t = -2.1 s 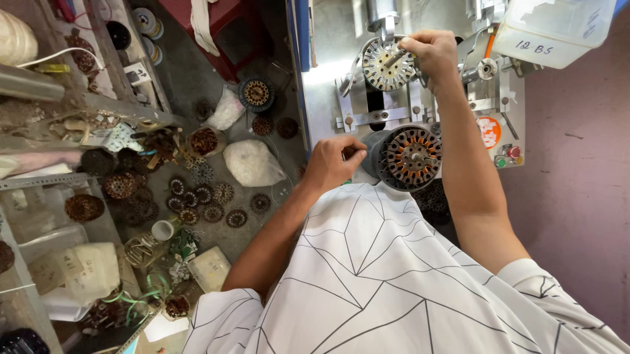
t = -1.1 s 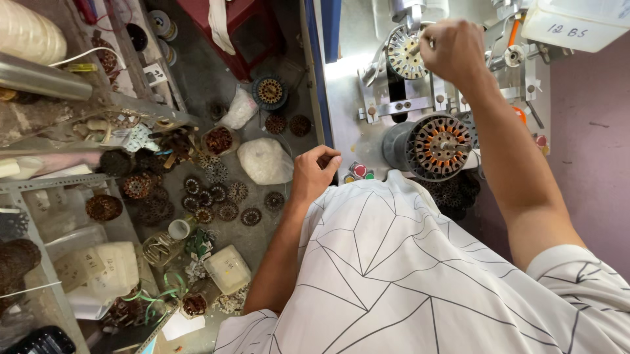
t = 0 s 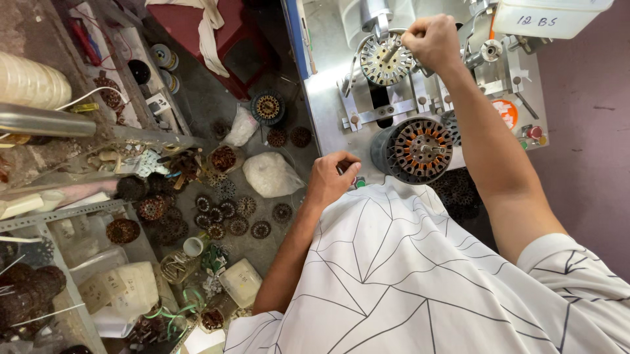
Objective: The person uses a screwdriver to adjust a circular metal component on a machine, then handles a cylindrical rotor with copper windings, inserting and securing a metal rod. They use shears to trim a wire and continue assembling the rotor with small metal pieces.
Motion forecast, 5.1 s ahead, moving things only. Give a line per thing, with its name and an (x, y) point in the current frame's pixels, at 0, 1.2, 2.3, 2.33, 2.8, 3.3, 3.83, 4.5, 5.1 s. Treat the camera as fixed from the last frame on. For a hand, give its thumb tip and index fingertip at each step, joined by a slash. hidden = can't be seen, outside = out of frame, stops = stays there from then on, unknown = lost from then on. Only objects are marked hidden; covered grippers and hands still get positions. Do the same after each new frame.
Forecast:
white slotted rotor core with shaft: (387, 59) (376, 65) (377, 73) (376, 73) (376, 75) (374, 76) (378, 71) stops
metal hex key: hidden (400, 129) (385, 121) (385, 121) (387, 120) (385, 119) (384, 113) (433, 130) hidden
left hand: (357, 163)/(356, 160) (394, 119)/(394, 116) (373, 90)/(371, 87) (372, 90)/(371, 87) (372, 91)/(372, 89) (370, 93)/(370, 94) (380, 90)/(378, 89) (423, 163)/(419, 143) (433, 162)/(430, 146)
right hand: (406, 33)/(404, 35) (409, 146)/(413, 143) (390, 121)/(397, 110) (390, 121)/(396, 110) (393, 117)/(401, 117) (388, 123)/(398, 121) (388, 116)/(398, 118) (433, 150)/(434, 149) (449, 161)/(444, 142)

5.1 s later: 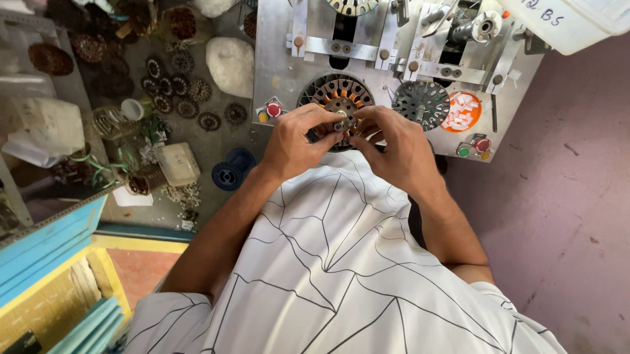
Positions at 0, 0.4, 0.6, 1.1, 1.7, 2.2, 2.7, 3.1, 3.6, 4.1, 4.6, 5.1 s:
copper-wound rotor with shaft: (341, 110) (330, 113) (335, 110) (327, 122) (323, 122) (314, 114) (310, 115) (313, 119) (323, 116) (313, 102) (316, 110) (312, 105)
left hand: (339, 136)/(340, 116) (334, 140)/(333, 90) (339, 138)/(328, 73) (333, 120)/(321, 123) (256, 105)/(257, 93) (199, 71)/(165, 47) (290, 118)/(300, 94) (294, 120)/(293, 112) (196, 83)/(192, 84) (291, 88)/(293, 88) (285, 84)/(291, 85) (286, 86)/(291, 85)
right hand: (357, 141)/(359, 116) (349, 124)/(353, 120) (403, 159)/(416, 160) (277, 244)/(288, 217) (291, 158)/(316, 98) (288, 149)/(308, 87) (282, 150)/(305, 87) (283, 154)/(308, 86) (288, 122)/(287, 113) (290, 135)/(292, 136) (326, 123)/(335, 118) (304, 121)/(306, 121)

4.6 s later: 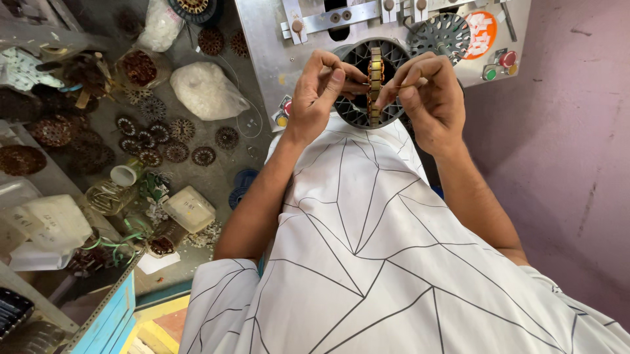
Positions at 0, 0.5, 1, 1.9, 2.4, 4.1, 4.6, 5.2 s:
copper-wound rotor with shaft: (375, 87) (374, 81) (371, 83) (377, 77) (387, 68) (371, 72) (374, 68) (376, 71)
left hand: (340, 70)/(343, 71) (340, 73)/(342, 70) (333, 74)/(333, 74) (355, 72)/(356, 74) (390, 93)/(394, 67) (373, 88)/(371, 84) (375, 92)/(377, 82) (379, 91)/(378, 85)
right hand: (407, 90)/(411, 84) (382, 97)/(389, 95) (386, 94)/(389, 88) (408, 84)/(411, 87) (426, 75)/(431, 64) outside (390, 96)/(388, 72) (394, 86)/(393, 80)

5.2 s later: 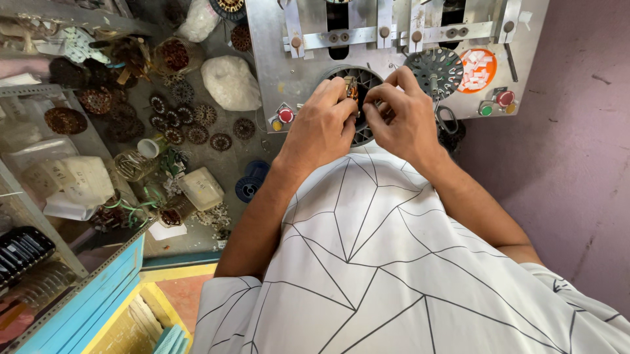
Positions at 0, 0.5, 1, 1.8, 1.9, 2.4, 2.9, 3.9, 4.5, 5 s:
copper-wound rotor with shaft: (349, 100) (350, 100) (352, 101) (351, 101) (356, 103) (353, 102) (355, 107) (357, 117) stops
left hand: (352, 119)/(352, 113) (351, 121)/(352, 114) (353, 119)/(352, 116) (356, 119)/(353, 117) (356, 119)/(354, 115) (357, 118)/(356, 115) (360, 118)/(360, 116) (379, 97)/(381, 93) (367, 105)/(367, 98) (327, 104)/(325, 106)
right hand: (368, 115)/(368, 110) (367, 120)/(366, 113) (367, 122)/(367, 116) (370, 117)/(371, 113) (370, 122)/(370, 115) (372, 120)/(373, 116) (379, 114)/(381, 107) (386, 133)/(391, 127) (373, 114)/(392, 103) (365, 116)/(374, 113)

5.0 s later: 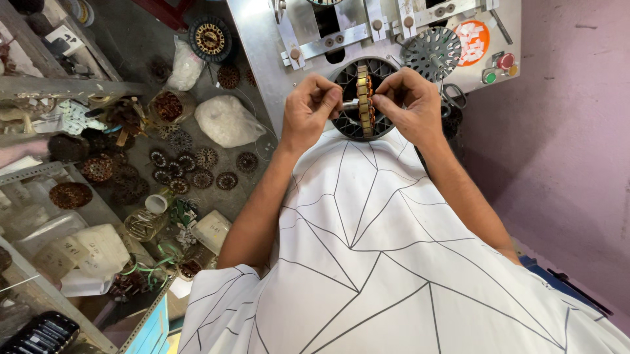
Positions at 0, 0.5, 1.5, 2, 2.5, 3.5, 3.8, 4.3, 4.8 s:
copper-wound rotor with shaft: (365, 100) (364, 99) (374, 96) (367, 100) (369, 104) (382, 105) (387, 108) (396, 113) (374, 100)
left hand: (339, 92)/(337, 95) (351, 117)/(353, 105) (294, 110)/(297, 108) (343, 94)/(345, 94) (344, 88)/(339, 85) (406, 100)/(406, 86) (426, 94)/(454, 49) (424, 74)/(424, 69) (379, 100)/(381, 97)
right hand: (376, 99)/(384, 94) (371, 133)/(388, 98) (349, 139)/(345, 135) (386, 88)/(392, 84) (401, 103)/(410, 98) (443, 82)/(449, 73) (453, 86)/(458, 75) (460, 92)/(463, 79) (437, 78)/(441, 67)

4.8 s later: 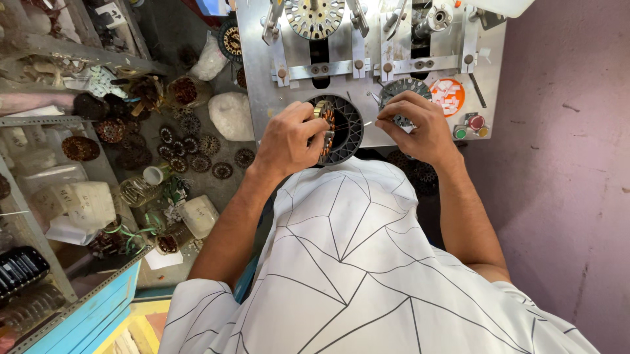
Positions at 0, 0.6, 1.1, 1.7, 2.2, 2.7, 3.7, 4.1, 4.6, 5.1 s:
copper-wound rotor with shaft: (323, 130) (323, 128) (323, 126) (321, 132) (318, 130) (319, 132) (320, 133) (322, 136) (328, 145) (319, 142)
left hand: (321, 132)/(323, 130) (323, 133)/(322, 129) (322, 134)/(322, 128) (322, 136)/(321, 131) (322, 137)/(321, 131) (322, 137)/(321, 131) (323, 137)/(322, 132) (324, 137)/(323, 132) (328, 134)/(328, 134) (330, 120)/(334, 114)
right hand: (378, 124)/(382, 115) (378, 119)/(382, 111) (338, 133)/(335, 127) (336, 138)/(336, 132) (336, 135)/(338, 131) (335, 138)/(337, 133) (337, 140)/(339, 136) (338, 141)/(340, 137) (351, 139)/(355, 134) (338, 134)/(337, 128)

